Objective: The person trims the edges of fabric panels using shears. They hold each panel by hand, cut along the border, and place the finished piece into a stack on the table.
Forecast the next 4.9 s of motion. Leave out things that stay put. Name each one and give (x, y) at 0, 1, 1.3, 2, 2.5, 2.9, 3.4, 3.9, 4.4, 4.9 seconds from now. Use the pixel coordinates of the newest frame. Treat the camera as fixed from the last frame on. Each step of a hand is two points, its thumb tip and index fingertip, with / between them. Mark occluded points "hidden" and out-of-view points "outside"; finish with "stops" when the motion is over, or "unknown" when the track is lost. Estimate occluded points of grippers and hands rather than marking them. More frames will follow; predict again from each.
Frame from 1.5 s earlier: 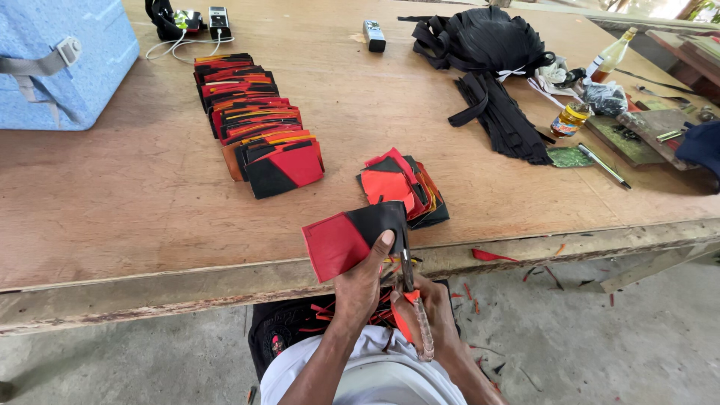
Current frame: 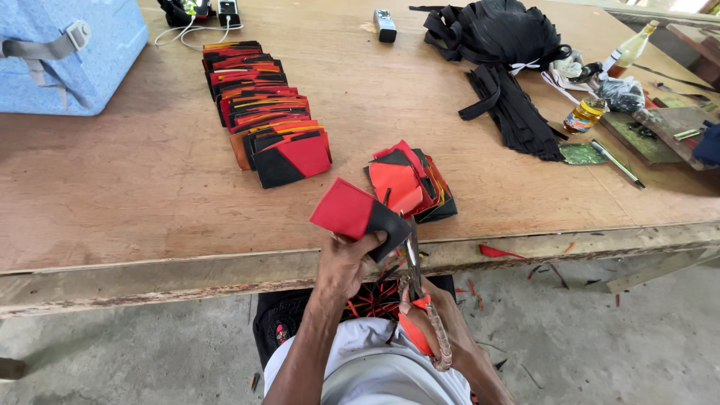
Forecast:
red and black fabric panel: (360, 218) (359, 200) (359, 199) (360, 198) (363, 197) (359, 199) (368, 203) (367, 214) (373, 221) (373, 222)
left hand: (381, 233)/(376, 216) (383, 232)/(371, 201) (381, 232)/(370, 200) (380, 232)/(370, 202) (383, 233)/(378, 209) (381, 226)/(371, 200) (389, 232)/(379, 204) (381, 227)/(370, 201) (385, 228)/(375, 202) (384, 229)/(376, 209)
right hand: (404, 306)/(413, 303) (393, 299)/(405, 300) (390, 296)/(401, 297) (396, 298)/(404, 297) (403, 299)/(409, 301) (398, 298)/(409, 305) (402, 287)/(409, 292) (400, 296)/(411, 305) (397, 291)/(403, 292) (403, 291)/(410, 296)

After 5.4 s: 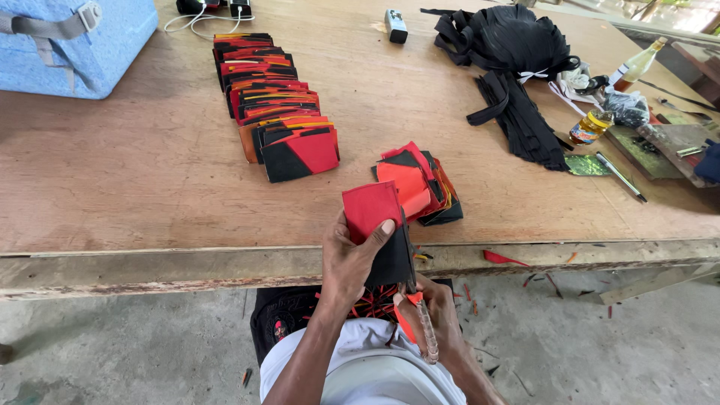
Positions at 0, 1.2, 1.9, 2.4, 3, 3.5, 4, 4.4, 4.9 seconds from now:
large shears with orange-wrapped handle: (414, 290) (421, 286) (426, 277) (422, 294) (425, 294) (424, 293) (425, 293) (423, 288) (426, 287)
red and black fabric panel: (377, 233) (387, 252) (395, 255) (366, 242) (368, 249) (367, 246) (366, 246) (371, 239) (377, 244)
left hand: (391, 223)/(382, 202) (397, 225)/(400, 216) (400, 229)/(403, 220) (391, 233)/(390, 232) (395, 243)/(389, 243) (393, 237)/(388, 237) (391, 238)/(390, 236) (393, 222)/(382, 211) (405, 227)/(402, 221)
right hand: (397, 296)/(406, 301) (396, 289)/(401, 286) (408, 277)/(413, 288) (407, 317)/(414, 308) (411, 314)/(426, 306) (411, 312)/(419, 301) (414, 303)/(421, 303) (410, 303)/(420, 303) (408, 299)/(418, 295)

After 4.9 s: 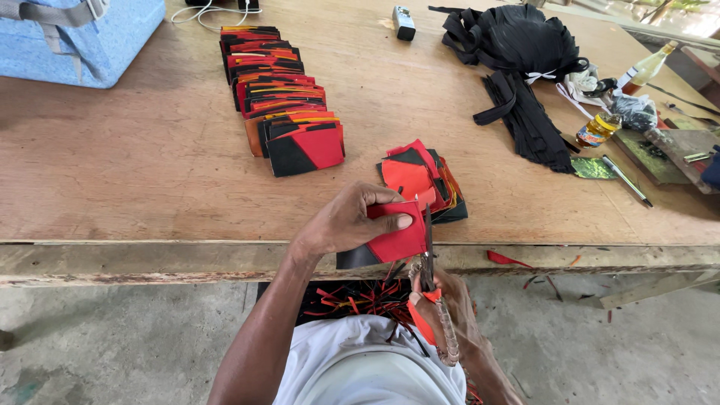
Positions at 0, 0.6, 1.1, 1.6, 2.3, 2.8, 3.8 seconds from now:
large shears with orange-wrapped handle: (430, 283) (428, 287) (425, 282) (420, 294) (438, 291) (456, 281) (515, 282)
red and black fabric panel: (382, 240) (379, 243) (382, 253) (377, 274) (328, 172) (320, 152) (320, 152)
left hand: (410, 223)/(407, 217) (406, 227)/(405, 224) (408, 233)/(408, 228) (408, 253)/(405, 250) (349, 152)/(354, 139) (401, 228)/(386, 193) (455, 290)/(461, 268)
right hand: (412, 296)/(421, 292) (415, 296)/(421, 298) (408, 293)/(421, 293) (405, 306)/(416, 307) (423, 304)/(432, 315) (441, 287)/(451, 303) (498, 284)/(501, 300)

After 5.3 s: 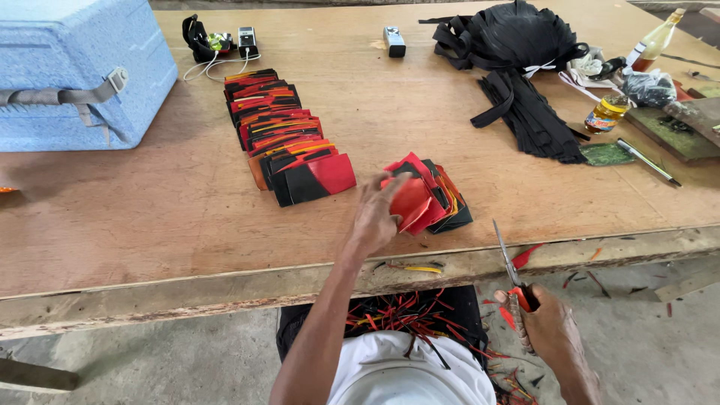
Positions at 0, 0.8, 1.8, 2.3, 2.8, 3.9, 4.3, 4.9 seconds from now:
large shears with orange-wrapped handle: (518, 283) (474, 293) (422, 305) (417, 296) (417, 296) stops
orange and black fabric panel: (408, 198) (414, 199) (362, 214) (358, 214) (361, 213) (365, 217) stops
left hand: (402, 220)/(408, 174) (410, 208)/(384, 183) (387, 241)/(380, 220) (386, 240)/(378, 221) (390, 243)/(381, 222) (392, 246)/(384, 224) stops
right hand: (499, 294)/(522, 311) (458, 305)/(466, 319) (405, 321)/(416, 323) (400, 312)/(413, 309) (400, 310)/(410, 311) (401, 314)/(412, 311) (406, 315)/(417, 317) (407, 310)/(419, 321)

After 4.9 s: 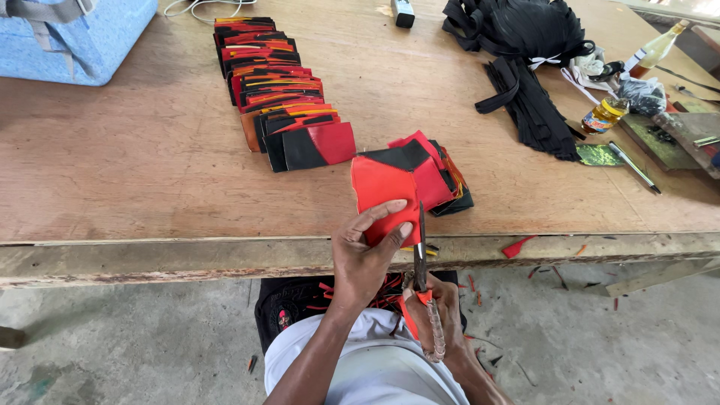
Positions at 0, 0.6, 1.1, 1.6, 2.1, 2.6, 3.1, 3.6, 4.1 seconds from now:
orange and black fabric panel: (387, 194) (387, 195) (386, 197) (389, 201) (381, 205) (385, 211) (383, 219) (381, 224) (383, 225)
right hand: (406, 290)/(416, 301) (401, 283)/(413, 285) (408, 286)/(412, 290) (408, 286)/(412, 297) (398, 288)/(408, 296) (403, 285)/(410, 290) (404, 287)/(407, 295) (397, 279)/(397, 273) (404, 282)/(400, 276)

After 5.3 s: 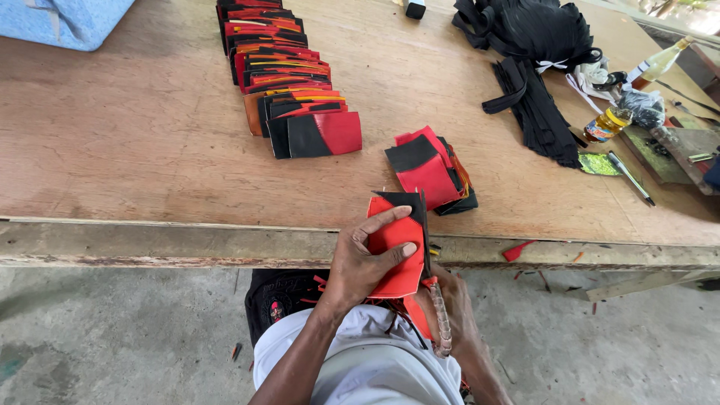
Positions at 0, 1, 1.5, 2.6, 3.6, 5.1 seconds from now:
large shears with orange-wrapped handle: (429, 276) (431, 273) (436, 269) (482, 240) (474, 241) (432, 273)
orange and black fabric panel: (396, 243) (400, 254) (401, 247) (402, 253) (399, 238) (338, 211)
left hand: (414, 249)/(408, 211) (417, 262)/(414, 218) (405, 252)/(409, 211) (418, 280)/(411, 212) (421, 261)/(405, 212) (371, 212)/(360, 202)
right hand: (410, 283)/(412, 280) (414, 283)/(413, 277) (420, 279)/(417, 279) (444, 256)/(449, 246) (433, 262)/(441, 252) (413, 287)/(416, 287)

